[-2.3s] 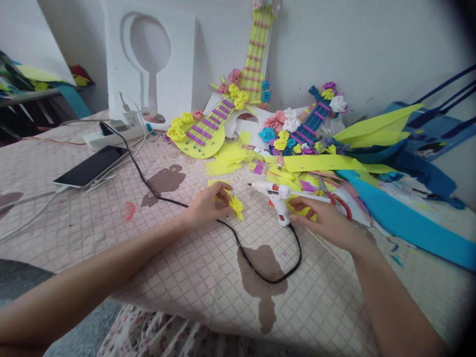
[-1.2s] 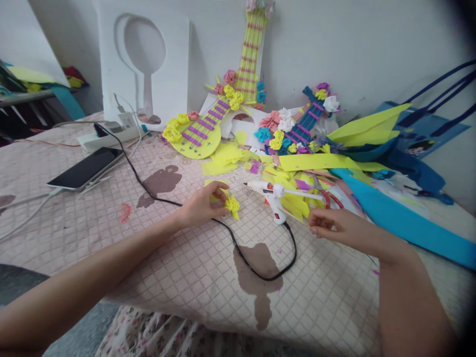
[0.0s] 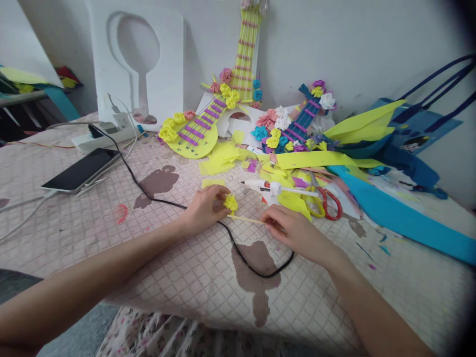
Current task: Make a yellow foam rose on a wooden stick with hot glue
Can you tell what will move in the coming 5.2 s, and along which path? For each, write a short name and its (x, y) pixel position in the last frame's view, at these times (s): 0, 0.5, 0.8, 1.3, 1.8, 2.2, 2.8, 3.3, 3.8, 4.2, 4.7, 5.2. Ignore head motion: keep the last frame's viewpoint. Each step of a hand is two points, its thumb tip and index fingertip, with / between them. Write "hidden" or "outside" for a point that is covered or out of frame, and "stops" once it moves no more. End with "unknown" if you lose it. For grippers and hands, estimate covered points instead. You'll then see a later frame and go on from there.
yellow foam rose: (231, 203) (228, 203) (227, 204) (226, 204) (227, 202) (230, 206) (234, 209) (235, 209) (240, 207) (238, 208) (235, 203) (234, 202)
thin wooden stick: (266, 224) (264, 222) (263, 221) (260, 221) (260, 218) (256, 216) (256, 221) (253, 227) (259, 226) (258, 225) (260, 221) (272, 217)
left hand: (228, 210)/(230, 196) (224, 210)/(225, 200) (221, 210)/(225, 198) (219, 210)/(225, 198) (224, 210)/(226, 198) (227, 215)/(229, 200) (231, 218)/(232, 201) (234, 223)/(234, 201) (235, 218)/(235, 201) (233, 215)/(236, 200) (230, 211)/(234, 195) (229, 209)/(233, 194)
right hand: (269, 225)/(264, 228) (265, 223)/(262, 226) (261, 223)/(258, 226) (258, 223)/(255, 226) (261, 220)/(254, 219) (258, 219)/(244, 212) (242, 226)/(241, 218) (246, 226)/(240, 226) (256, 225)/(249, 223) (254, 225)/(245, 223) (250, 227)/(248, 219) (265, 219)/(260, 219)

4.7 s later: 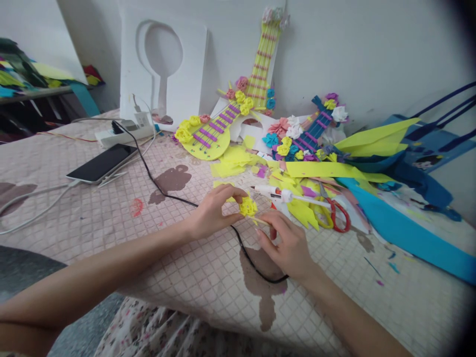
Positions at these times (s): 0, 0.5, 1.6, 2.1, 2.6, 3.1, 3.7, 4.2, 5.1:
thin wooden stick: (274, 226) (285, 223) (281, 221) (284, 232) (281, 235) (279, 234) (281, 234) (280, 234) (286, 235)
right hand: (261, 231)/(259, 223) (276, 224)/(271, 224) (274, 222)/(264, 216) (269, 227)/(259, 220) (265, 228)/(258, 226) (262, 232)/(256, 228) (265, 231)/(257, 227) (263, 231)/(256, 227) (270, 225)/(264, 225)

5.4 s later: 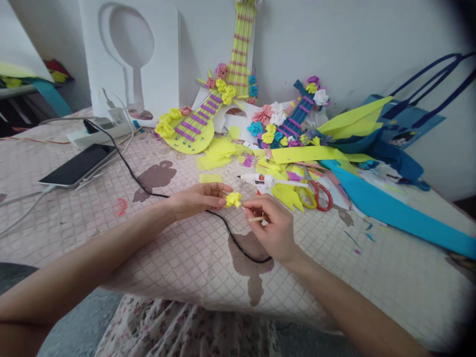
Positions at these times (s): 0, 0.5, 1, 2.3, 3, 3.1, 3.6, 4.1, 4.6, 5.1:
thin wooden stick: (267, 219) (265, 220) (262, 217) (261, 215) (275, 217) (276, 217) (276, 217) (270, 222) (268, 222) (266, 221)
left hand: (228, 204)/(234, 193) (229, 207)/(235, 194) (229, 207)/(232, 190) (236, 211)/(235, 211) (232, 211)/(232, 215) (228, 208)/(230, 208) (220, 211)/(222, 205) (224, 210)/(222, 211) (222, 212)/(223, 209) (220, 212)/(224, 206)

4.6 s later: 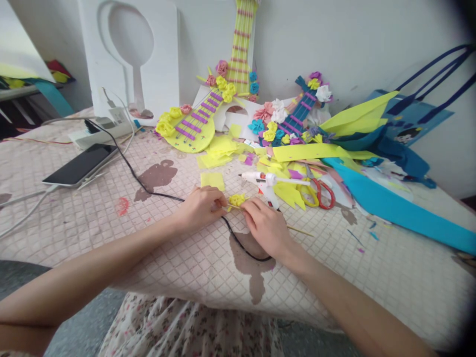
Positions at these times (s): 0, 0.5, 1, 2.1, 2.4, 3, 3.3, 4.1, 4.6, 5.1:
left hand: (223, 211)/(224, 208) (221, 211)/(225, 205) (225, 208)/(228, 205) (229, 209)/(234, 208) (231, 207)/(233, 209) (234, 211)/(235, 213) (234, 211)/(235, 212) (235, 211)/(239, 207) (238, 214)/(243, 208) (238, 214)/(243, 211)
right hand: (247, 212)/(242, 211) (246, 213)/(241, 212) (247, 212)/(241, 212) (247, 212)/(242, 212) (247, 212)/(242, 211) (243, 213)/(243, 210) (242, 213)/(244, 213) (248, 213)/(245, 213) (248, 212)/(246, 214) (254, 216)/(251, 217)

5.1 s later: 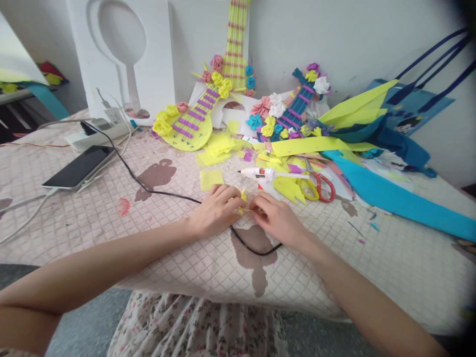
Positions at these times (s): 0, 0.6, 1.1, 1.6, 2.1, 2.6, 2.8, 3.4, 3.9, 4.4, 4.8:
right hand: (255, 212)/(252, 213) (256, 212)/(252, 212) (256, 211)/(253, 212) (260, 210)/(258, 211) (258, 210)/(255, 212) (254, 211)/(252, 212) (253, 212)/(251, 213) (242, 212)/(246, 209) stops

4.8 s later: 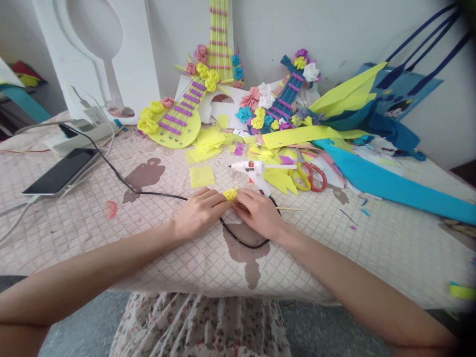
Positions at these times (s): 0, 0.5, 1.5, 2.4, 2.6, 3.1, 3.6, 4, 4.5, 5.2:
thin wooden stick: (262, 206) (262, 207) (262, 207) (263, 207) (263, 209) (263, 206) (262, 207) (262, 206) (315, 196) (315, 202)
left hand: (228, 209)/(229, 209) (230, 205)/(230, 207) (228, 207)/(227, 209) (228, 205)/(226, 208) (228, 204)/(224, 207) (229, 205)/(226, 206) (228, 205)/(223, 209) (228, 206)/(225, 208) (223, 203)/(221, 205) (214, 203)/(217, 204)
right hand: (235, 206)/(236, 209) (232, 207)/(233, 208) (233, 207)/(234, 209) (234, 206)/(235, 209) (235, 205)/(233, 207) (234, 205)/(232, 208) (237, 206)/(235, 204) (239, 206)/(237, 208) (291, 190)/(293, 193) (257, 186)/(261, 188)

